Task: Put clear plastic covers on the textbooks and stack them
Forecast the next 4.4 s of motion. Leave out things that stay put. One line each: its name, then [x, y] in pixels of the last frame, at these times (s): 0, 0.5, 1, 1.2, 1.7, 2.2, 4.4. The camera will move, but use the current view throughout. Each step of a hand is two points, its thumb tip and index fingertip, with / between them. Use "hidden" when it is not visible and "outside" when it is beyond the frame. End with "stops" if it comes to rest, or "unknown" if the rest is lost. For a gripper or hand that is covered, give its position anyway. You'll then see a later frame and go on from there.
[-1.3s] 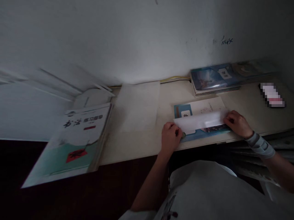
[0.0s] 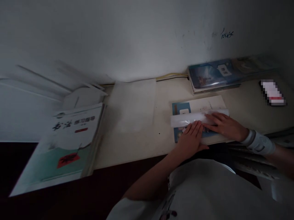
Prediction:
blue math textbook in clear cover: [200, 119] [200, 119] [201, 120] [202, 119] [203, 119] [203, 118] [195, 132]
left hand: [209, 149]/[202, 126] [181, 136]/[181, 127] [171, 123]/[173, 124] [168, 109]/[170, 107] [176, 101]/[174, 105] [188, 101]/[187, 102] [183, 138]/[181, 129]
right hand: [214, 128]/[204, 125] [233, 128]/[220, 124] [224, 123]/[220, 118] [225, 100]/[223, 101] [216, 95]/[219, 98] [207, 97]/[209, 98] [205, 120]/[204, 123]

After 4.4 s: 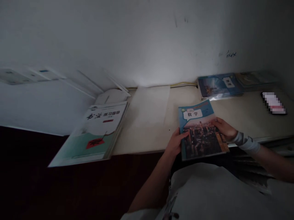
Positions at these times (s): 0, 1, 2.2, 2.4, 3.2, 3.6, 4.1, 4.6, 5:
blue math textbook in clear cover: [201, 130] [204, 105] [218, 85] [219, 84] [217, 85] [217, 84] stops
left hand: [190, 133]/[188, 127] [185, 110]/[187, 112] [207, 88]/[205, 81] [217, 94]/[216, 87] [215, 96]/[215, 93] [214, 92]/[220, 89] [217, 95]/[216, 96] stops
right hand: [210, 120]/[209, 123] [222, 106]/[218, 104] unknown

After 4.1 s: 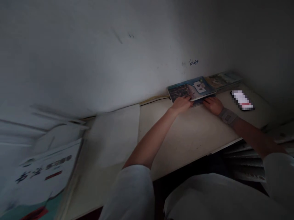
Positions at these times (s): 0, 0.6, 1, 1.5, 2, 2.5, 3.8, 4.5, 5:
left hand: [192, 105]/[192, 104] [192, 105]/[190, 106] [192, 104]/[190, 106] [192, 104]/[191, 106] [190, 104]/[193, 103] [189, 101]/[196, 98] [183, 101]/[185, 96] [176, 109]/[186, 100] [168, 122]/[170, 108]
right hand: [205, 104]/[202, 103] [204, 100]/[204, 102] [204, 101]/[203, 102] [203, 100]/[202, 102] [201, 104]/[203, 103] [198, 103]/[200, 100] [204, 95]/[203, 91] [211, 96]/[206, 92] [248, 104]/[246, 95]

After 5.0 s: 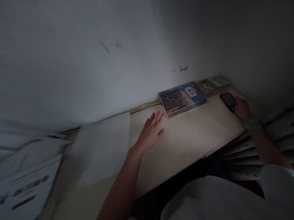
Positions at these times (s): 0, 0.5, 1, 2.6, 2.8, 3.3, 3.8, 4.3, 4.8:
white and green calligraphy book: [25, 193] [25, 193] hidden outside outside outside stops
clear plastic book cover: [99, 156] [99, 156] [99, 156] [103, 159] [98, 165] [115, 179] [131, 138] [168, 153] [166, 158]
left hand: [160, 128]/[162, 115] [32, 207]/[10, 197] [51, 218]/outside outside [87, 196]/[80, 185] unknown
right hand: [237, 105]/[234, 97] [211, 114]/[204, 106] [173, 148]/[168, 146] [124, 171]/[130, 164] [123, 172]/[128, 165] [178, 133]/[183, 110] [182, 125]/[183, 122] [203, 121]/[204, 123] [206, 124]/[208, 126]

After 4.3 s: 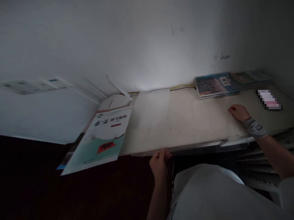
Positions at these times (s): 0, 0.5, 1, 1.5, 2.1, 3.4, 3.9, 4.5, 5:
white and green calligraphy book: [103, 137] [103, 137] [103, 137] [103, 137] [103, 137] [187, 123] [206, 127] [191, 130] [187, 128]
clear plastic book cover: [193, 125] [191, 128] [183, 123] [197, 129] [199, 128] [196, 134] stops
left hand: [164, 150]/[165, 153] [153, 152]/[155, 149] [156, 101]/[153, 88] [178, 140]/[175, 129] [168, 132]/[162, 121] [187, 122]/[183, 129] [197, 128]/[196, 134] [150, 139]/[151, 136] [200, 146]/[209, 136]
right hand: [229, 110]/[229, 112] [232, 113]/[233, 116] [198, 89]/[200, 92] [233, 110]/[234, 113] [230, 116]/[228, 110] [200, 125]/[199, 110] [217, 116]/[208, 115] [219, 117]/[219, 116] [210, 113]/[207, 118]

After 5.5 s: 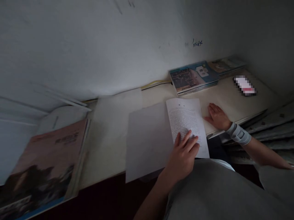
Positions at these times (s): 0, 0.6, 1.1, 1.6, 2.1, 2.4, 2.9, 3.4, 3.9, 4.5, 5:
white and green calligraphy book: [169, 136] [168, 136] [168, 136] [168, 137] [174, 132] [174, 132] [174, 132] [178, 132] [183, 132] [190, 133] [192, 134]
clear plastic book cover: [184, 137] [182, 137] [181, 137] [181, 138] [183, 133] [185, 133] [185, 134] [190, 134] [193, 133] [199, 132] [202, 133]
left hand: [190, 152]/[199, 148] [187, 154]/[196, 152] [188, 155]/[197, 153] [185, 157]/[194, 155] [200, 143]/[206, 140] [205, 143]/[210, 136] [206, 143]/[211, 136] [213, 140]/[218, 132] [225, 152]/[221, 132] [199, 98]/[197, 99] [204, 99]/[200, 96]
right hand: [205, 117]/[207, 107] [211, 112]/[207, 111] [207, 113]/[206, 109] [211, 110]/[210, 112] [212, 107]/[211, 109] [213, 109]/[210, 107] [224, 136]/[229, 127] [239, 129]/[240, 129] [228, 133]/[228, 139] [234, 139]/[230, 147] [234, 141]/[231, 146]

